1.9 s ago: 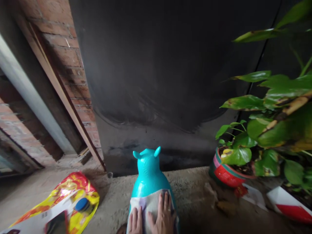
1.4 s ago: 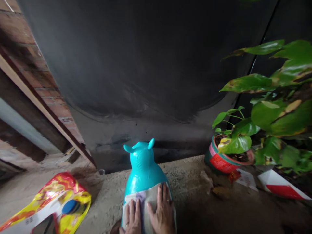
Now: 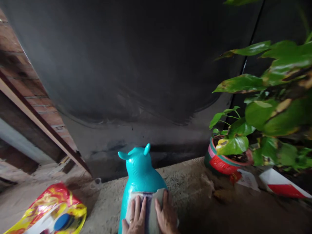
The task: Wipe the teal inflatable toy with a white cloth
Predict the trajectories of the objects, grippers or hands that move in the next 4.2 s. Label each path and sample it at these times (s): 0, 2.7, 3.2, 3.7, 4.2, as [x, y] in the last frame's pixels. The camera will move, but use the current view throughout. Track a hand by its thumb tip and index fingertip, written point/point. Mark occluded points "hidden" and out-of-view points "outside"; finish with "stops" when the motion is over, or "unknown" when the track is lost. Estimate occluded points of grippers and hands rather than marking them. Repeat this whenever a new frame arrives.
white cloth with purple stripes: [149, 211] [132, 172] [133, 167] [136, 180] [140, 194]
left hand: [147, 225]/[144, 199] [144, 173]/[134, 164] [139, 180]/[127, 171] unknown
right hand: [156, 201]/[160, 193] [128, 173]/[130, 160] [124, 161]/[126, 151] unknown

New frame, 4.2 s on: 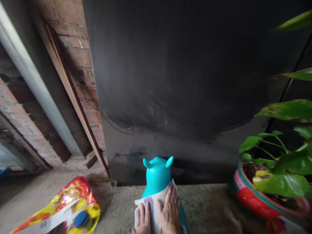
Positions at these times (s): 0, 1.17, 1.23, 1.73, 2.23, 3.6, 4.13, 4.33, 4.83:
white cloth with purple stripes: [156, 209] [158, 232] [157, 228] [159, 233] outside [159, 228] [158, 230] outside outside
left hand: [159, 227]/[147, 206] outside/[149, 220] outside/[149, 218] outside/[150, 225] unknown
right hand: [159, 199]/[170, 187] [164, 227]/[173, 213] [164, 221]/[171, 206] [164, 233]/[172, 217] [168, 228]/[175, 213] [164, 228]/[172, 211] [164, 233]/[170, 216] outside outside/[167, 218]

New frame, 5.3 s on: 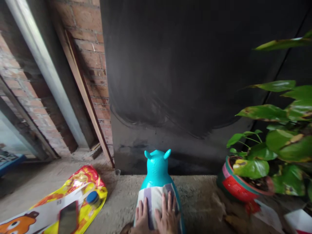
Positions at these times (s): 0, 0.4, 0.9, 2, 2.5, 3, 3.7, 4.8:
white cloth with purple stripes: [155, 207] [158, 219] [159, 219] [163, 209] [161, 208] [160, 208] [157, 196] [157, 206]
left hand: [157, 232]/[144, 201] outside/[142, 210] [154, 219]/[158, 199] [144, 192]/[145, 193] unknown
right hand: [159, 209]/[164, 195] [174, 214]/[175, 203] unknown

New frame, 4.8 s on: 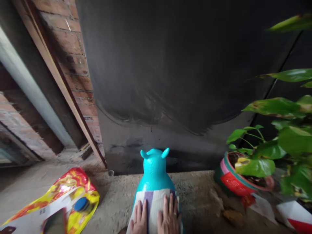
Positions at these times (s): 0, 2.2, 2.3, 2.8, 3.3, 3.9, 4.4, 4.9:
white cloth with purple stripes: [154, 211] hidden [153, 218] [149, 198] [155, 228] [155, 212] [157, 211] [158, 214]

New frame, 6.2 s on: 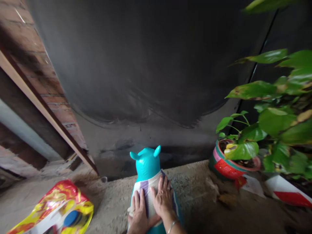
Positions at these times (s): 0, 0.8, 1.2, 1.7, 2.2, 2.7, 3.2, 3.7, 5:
white cloth with purple stripes: [150, 199] [154, 206] [152, 194] [155, 225] [150, 205] [152, 219] [153, 232] outside [152, 216]
left hand: [159, 214]/[141, 192] [160, 231]/[149, 201] [157, 211]/[146, 188] outside/[147, 219] outside/[142, 200] outside/[140, 218] outside/[140, 216] [149, 221]/[152, 221] outside/[140, 214]
right hand: [155, 188]/[163, 177] [160, 198]/[169, 187] [156, 186]/[163, 176] outside/[167, 215] [154, 200]/[162, 185] [156, 231]/[165, 209] [173, 208]/[168, 197] [172, 204]/[168, 208] [163, 206]/[165, 191]

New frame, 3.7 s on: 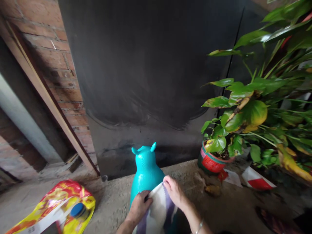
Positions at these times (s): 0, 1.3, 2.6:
white cloth with purple stripes: [156, 209] [150, 198] [151, 203]
left hand: [148, 199]/[150, 200] [142, 213]/[140, 199] unknown
right hand: [165, 182]/[163, 186] [159, 190]/[160, 180] [153, 211]/[155, 195]

